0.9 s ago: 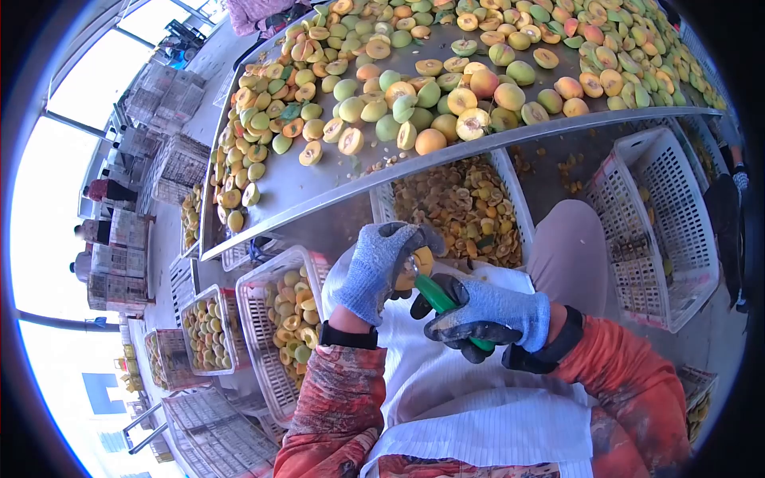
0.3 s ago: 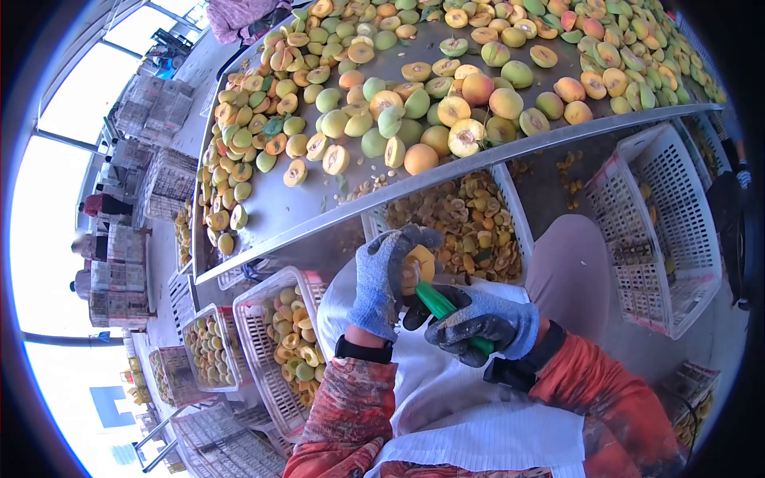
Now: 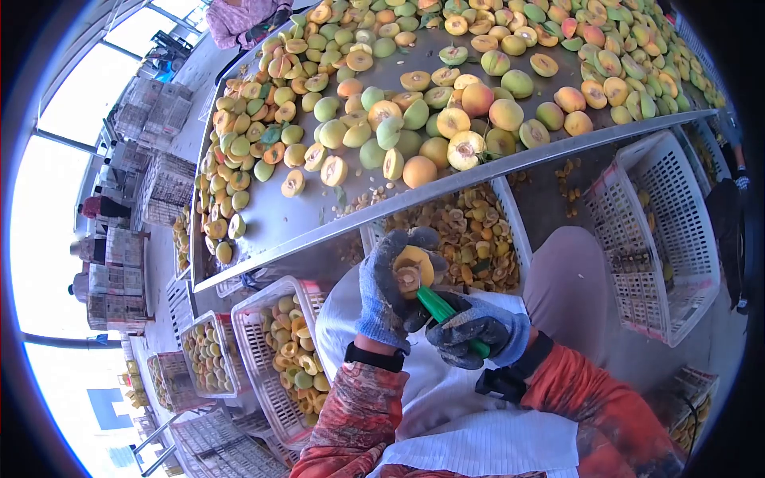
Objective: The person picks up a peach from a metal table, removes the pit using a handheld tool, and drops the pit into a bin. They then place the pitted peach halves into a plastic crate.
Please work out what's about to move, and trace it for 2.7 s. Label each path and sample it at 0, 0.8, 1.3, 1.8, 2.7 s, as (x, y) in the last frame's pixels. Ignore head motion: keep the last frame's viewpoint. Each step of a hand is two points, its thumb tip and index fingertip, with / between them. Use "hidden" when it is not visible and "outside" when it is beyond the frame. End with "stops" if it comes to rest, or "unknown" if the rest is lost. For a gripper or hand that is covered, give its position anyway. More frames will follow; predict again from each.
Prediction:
green-handled pitting tool: (440, 310) (436, 288) (409, 324) (429, 306) (466, 277)
yellow peach half: (412, 270) (409, 287) (380, 310) (318, 335) hidden
yellow peach half: (333, 171) (333, 171) (333, 171) (333, 171) (338, 189)
left hand: (400, 237)/(426, 240) (385, 273)/(403, 255) (355, 291)/(377, 272) (299, 321)/(314, 312) (339, 183)/(334, 171)
right hand: (443, 335)/(420, 324) (427, 308)/(428, 282) (425, 341)/(420, 313) (423, 335)/(427, 310) (464, 295)/(471, 267)

